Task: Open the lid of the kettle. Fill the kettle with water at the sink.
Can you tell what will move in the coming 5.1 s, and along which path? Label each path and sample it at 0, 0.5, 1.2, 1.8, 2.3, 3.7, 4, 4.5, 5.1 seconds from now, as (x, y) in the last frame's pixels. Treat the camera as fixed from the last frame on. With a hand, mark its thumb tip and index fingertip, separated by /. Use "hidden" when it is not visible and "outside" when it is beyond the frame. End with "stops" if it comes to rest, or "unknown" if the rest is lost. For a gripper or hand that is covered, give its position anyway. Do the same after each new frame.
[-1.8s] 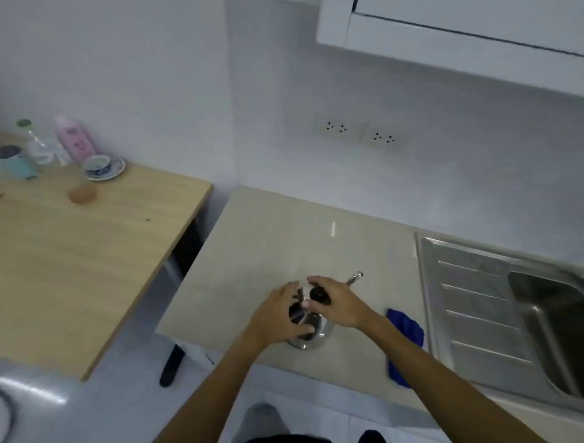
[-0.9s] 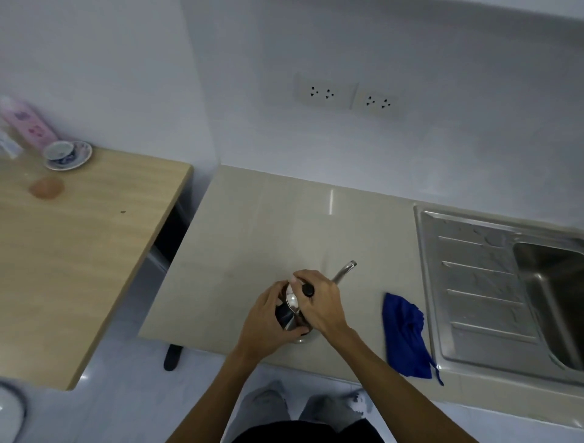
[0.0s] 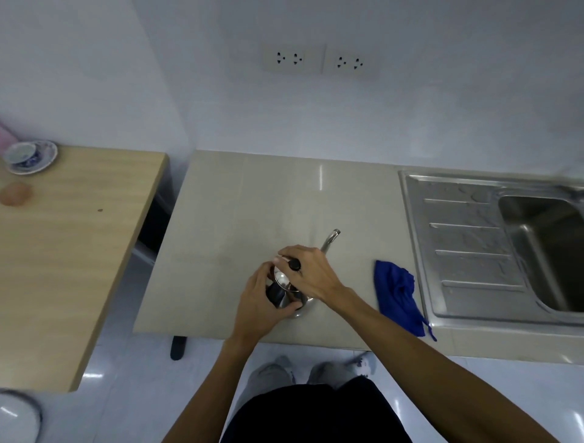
stainless steel gooseneck kettle: (289, 292) (292, 291) (296, 285) (296, 286) (297, 284) outside outside outside outside
steel kettle lid with black knob: (289, 269) (295, 265) (347, 279) (347, 304) stops
left hand: (301, 302)/(272, 263) (303, 303)/(277, 264) (302, 302)/(275, 263) (303, 304)/(275, 261) (273, 287)/(267, 281) outside outside outside outside
right hand: (276, 255)/(281, 253) (285, 241)/(285, 257) (332, 266)/(343, 260) (336, 302)/(345, 295) (329, 268)/(327, 264) outside outside outside outside

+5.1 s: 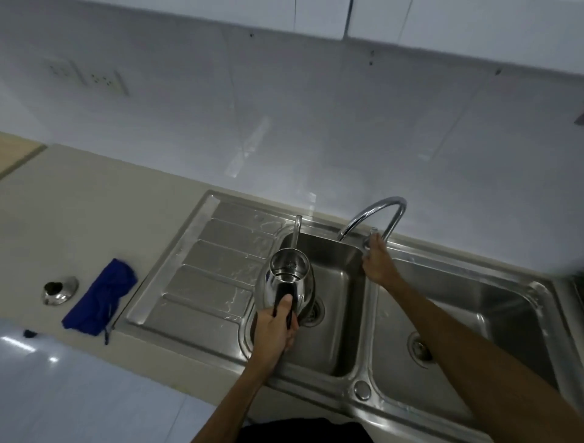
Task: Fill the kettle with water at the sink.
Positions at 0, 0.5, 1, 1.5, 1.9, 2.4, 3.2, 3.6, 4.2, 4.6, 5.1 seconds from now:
stainless steel gooseneck kettle: (287, 281) (307, 263) (321, 256) (324, 256) (326, 262) (323, 262) (325, 265) (324, 265) (325, 266) stops
chrome faucet lever: (370, 242) (368, 234) (369, 229) stops
left hand: (288, 297)/(294, 326) (311, 276)/(316, 298) (325, 269)/(329, 288) (329, 270)/(335, 291) (323, 274)/(335, 297) (324, 272)/(335, 299) (324, 277)/(334, 303) (323, 277)/(331, 306) (324, 278)/(334, 304) (327, 276)/(335, 303) (328, 274)/(337, 303)
right hand: (367, 259)/(374, 237) (363, 249)/(371, 226) (365, 245)/(367, 221) (346, 264)/(341, 277) (350, 273)/(328, 280) (347, 272)/(326, 279) (349, 274)/(339, 279) stops

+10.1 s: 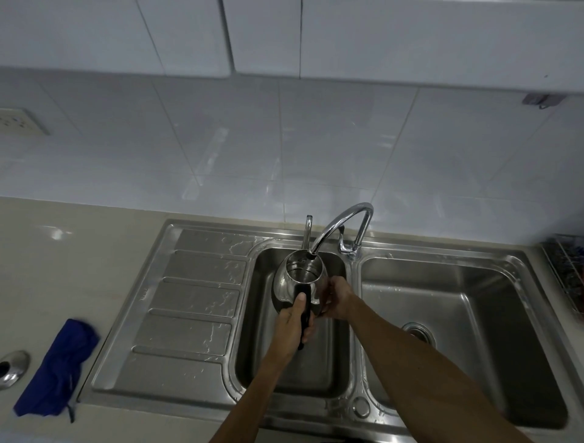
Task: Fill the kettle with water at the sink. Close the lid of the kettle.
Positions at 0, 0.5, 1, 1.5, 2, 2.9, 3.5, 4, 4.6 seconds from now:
stainless steel gooseneck kettle: (301, 280) (303, 281) (301, 279) (302, 278) (277, 307) (18, 379) outside outside outside
left hand: (303, 294)/(312, 325) (301, 297)/(312, 325) (302, 295)/(308, 322) (300, 294)/(308, 320) (276, 324)/(284, 354) outside outside outside outside
right hand: (328, 282)/(315, 288) (329, 282)/(316, 290) (339, 246)/(343, 221) (343, 250)/(346, 236) (314, 283)/(310, 288) (93, 332)/(85, 347) outside outside outside

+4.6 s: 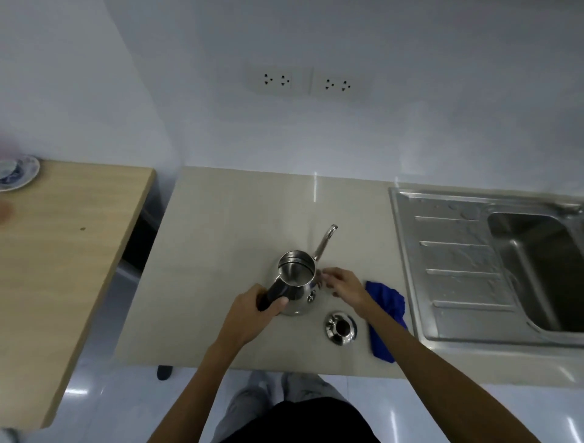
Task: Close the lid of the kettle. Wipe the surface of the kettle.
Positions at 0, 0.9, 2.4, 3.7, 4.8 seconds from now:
steel kettle lid with black knob: (340, 328) (332, 267) (298, 267) (294, 263) (294, 263)
blue cloth: (386, 320) (386, 320) (386, 320) (389, 317) (309, 281)
left hand: (284, 299)/(268, 305) (297, 302)/(274, 264) (298, 300)/(274, 266) (293, 255)/(297, 249) (298, 255)/(300, 245)
right hand: (324, 277)/(319, 276) (331, 273)/(335, 257) (299, 267)/(300, 255) (367, 310)/(377, 293) (314, 279)/(321, 262)

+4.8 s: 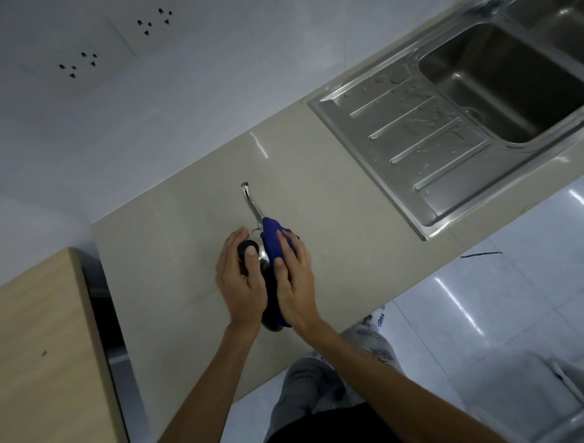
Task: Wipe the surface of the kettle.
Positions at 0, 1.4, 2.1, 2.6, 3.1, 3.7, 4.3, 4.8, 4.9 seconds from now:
stainless steel gooseneck kettle: (266, 263) (269, 259) (276, 257) (277, 260) (279, 268) (282, 259) (284, 251) (278, 245) (278, 246)
steel kettle lid with black knob: (255, 251) (255, 251) (255, 251) (255, 251) (264, 261) (266, 248) (261, 243) stops
blue cloth: (278, 260) (288, 256) (297, 256) (292, 234) (326, 267) (341, 289) (331, 283) (295, 235) (292, 230)
left hand: (247, 245)/(246, 231) (248, 245)/(247, 231) (249, 246)/(245, 233) (254, 241)/(247, 229) (256, 258)/(253, 234) (260, 232)/(258, 208) (255, 234)/(253, 202) (250, 226)/(246, 198) (249, 227)/(243, 200)
right hand: (281, 256)/(278, 233) (296, 238)/(284, 234) (298, 236)/(291, 239) (267, 221)/(268, 229) (320, 237)/(307, 243) (339, 263)/(321, 257) (346, 263)/(333, 251) (293, 220)/(283, 229) (287, 212)/(279, 226)

